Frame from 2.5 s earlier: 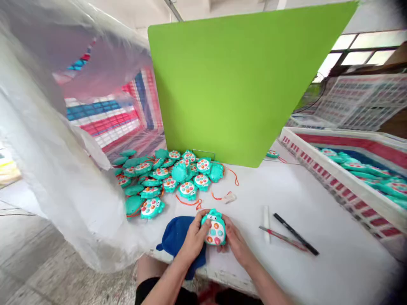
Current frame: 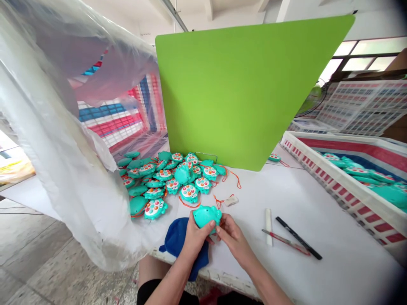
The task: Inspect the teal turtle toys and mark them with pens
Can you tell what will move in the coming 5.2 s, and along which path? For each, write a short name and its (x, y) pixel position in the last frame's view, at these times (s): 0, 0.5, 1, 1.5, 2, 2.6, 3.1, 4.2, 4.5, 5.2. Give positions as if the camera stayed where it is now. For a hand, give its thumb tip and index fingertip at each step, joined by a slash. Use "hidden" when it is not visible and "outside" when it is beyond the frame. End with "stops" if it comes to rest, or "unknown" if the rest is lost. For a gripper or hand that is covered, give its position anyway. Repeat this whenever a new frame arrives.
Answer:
teal turtle toy: (207, 218) (213, 224) (209, 218) (209, 216) (208, 217) (209, 219) (206, 213) (213, 221) stops
small white eraser: (231, 201) (231, 201) (231, 201) (229, 204) (208, 220) (206, 211) hidden (237, 215) (231, 211) (215, 212)
left hand: (214, 219)/(206, 214) (199, 212)/(204, 224) (212, 219)/(208, 213) (217, 224)/(205, 208) (219, 228)/(209, 212) (218, 231)/(211, 211) (210, 223)/(201, 202) (220, 231)/(205, 202) (210, 219)/(208, 210) (216, 222)/(210, 212)
right hand: (217, 225)/(215, 219) (223, 226)/(219, 226) (228, 214)/(222, 209) (224, 207)/(219, 204) (211, 217)/(204, 218) (211, 212)/(206, 210) (232, 213)/(229, 208) (225, 218)/(217, 209) (229, 212)/(224, 205) (217, 212)/(214, 209)

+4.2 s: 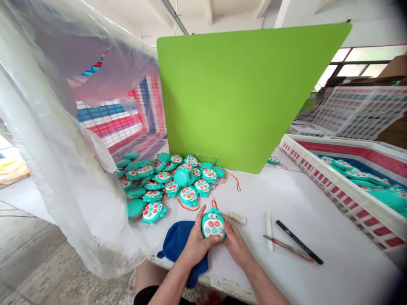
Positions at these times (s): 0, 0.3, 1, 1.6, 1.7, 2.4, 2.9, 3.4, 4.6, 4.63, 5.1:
teal turtle toy: (213, 225) (211, 228) (211, 226) (210, 227) (211, 228) (207, 225) (212, 228) (211, 225) (221, 252) (221, 252) (248, 282)
white marker pen: (269, 231) (269, 231) (269, 231) (269, 231) (269, 231) (269, 231) (269, 231) (269, 231) (264, 222) (265, 222) (242, 239)
small white eraser: (237, 219) (231, 214) (215, 216) hidden hidden hidden hidden (236, 225) stops
red craft knife: (288, 248) (288, 248) (288, 248) (288, 248) (288, 248) (288, 248) (288, 248) (287, 246) hidden hidden (296, 252)
left hand: (220, 235)/(205, 205) (210, 223)/(208, 214) (216, 226)/(210, 216) (215, 228)/(208, 218) (215, 229)/(208, 218) (216, 228)/(209, 217) (217, 230)/(210, 218) (220, 228)/(212, 213) (230, 256)/(224, 244) (229, 257)/(224, 244) outside/(253, 276)
right hand: (225, 222)/(217, 213) (229, 215)/(224, 208) (217, 215)/(214, 212) (213, 216)/(214, 218) (212, 217)/(214, 218) (209, 217)/(210, 217) (230, 217)/(229, 211) (297, 240)/(290, 238) (262, 215)/(260, 211) (262, 214)/(259, 211) (242, 239)/(238, 233)

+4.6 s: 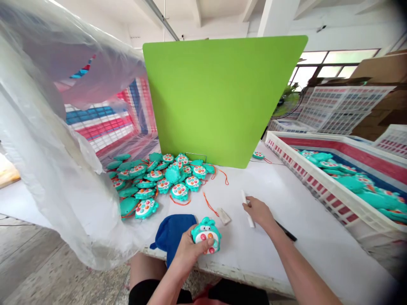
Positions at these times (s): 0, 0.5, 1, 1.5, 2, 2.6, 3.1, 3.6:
teal turtle toy: (207, 236) (229, 259) (229, 284) (204, 235) stops
white marker pen: (247, 210) (222, 222) (252, 203) (234, 232) (234, 234) (232, 233) (232, 231) (235, 228)
left hand: (213, 239)/(210, 231) (235, 279)/(233, 253) (224, 282)/(227, 270) (210, 232)/(204, 226) stops
right hand: (246, 203)/(244, 201) (223, 223)/(221, 219) (244, 197)/(238, 198) (218, 226)/(218, 225) (217, 228)/(218, 229) (215, 227)/(217, 230) (215, 226)/(217, 228) (222, 222)/(219, 218)

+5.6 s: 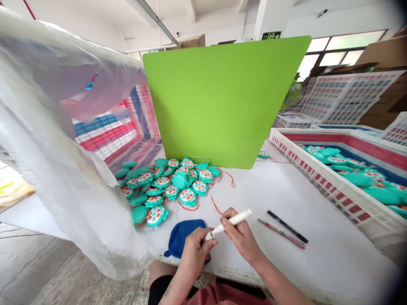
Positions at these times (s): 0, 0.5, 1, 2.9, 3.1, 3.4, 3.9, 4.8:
teal turtle toy: hidden hidden (181, 172) (184, 173) (184, 174) (208, 207) (212, 218) (212, 217)
white marker pen: (231, 223) (223, 228) (225, 218) (244, 228) stops
left hand: (216, 238)/(217, 233) (211, 245)/(212, 242) (197, 203)/(191, 190) (193, 183)/(180, 171) (192, 181)/(184, 176) (202, 201)/(201, 196) (222, 224)/(203, 201) (222, 224)/(205, 202)
right hand: (221, 217)/(224, 225) (214, 222)/(217, 235) (225, 220)/(221, 215) unknown

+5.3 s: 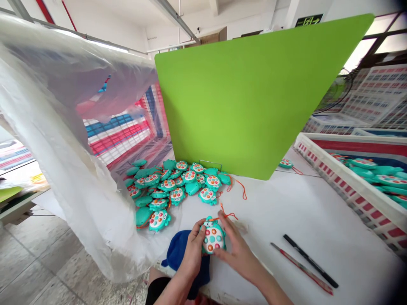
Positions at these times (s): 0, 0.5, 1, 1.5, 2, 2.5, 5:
teal turtle toy: (213, 237) (215, 238) (257, 218) hidden hidden hidden hidden
teal turtle toy: (160, 219) (160, 219) (160, 219) (162, 217) (212, 224) (212, 234) hidden
teal turtle toy: (159, 204) (159, 204) (159, 204) (159, 204) (159, 204) (159, 204) (188, 211)
left hand: (206, 225)/(207, 219) (217, 233)/(212, 222) (175, 213)/(171, 204) (169, 217)/(169, 208) (204, 224)/(206, 217) (220, 249)/(208, 216) (187, 215)/(184, 202)
right hand: (215, 245)/(218, 214) (225, 235)/(207, 238) (271, 214)/(256, 213) (272, 214)/(264, 208) (209, 234)/(207, 219) (222, 230)/(217, 221) unknown

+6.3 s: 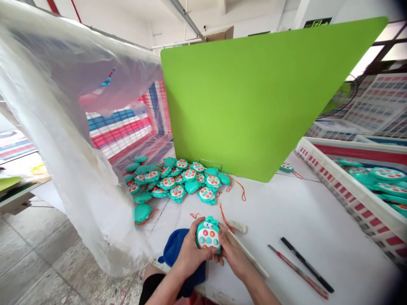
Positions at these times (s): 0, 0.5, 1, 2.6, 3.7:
teal turtle toy: (142, 213) (142, 213) (142, 213) (145, 211) (207, 231)
left hand: (218, 250)/(205, 219) (214, 244)/(203, 217) (204, 229)/(202, 219) (153, 210)/(150, 202) (215, 246)/(201, 213)
right hand: (218, 228)/(211, 224) (215, 232)/(212, 222) (211, 241)/(215, 216) (316, 207)/(307, 199) (217, 233)/(214, 220)

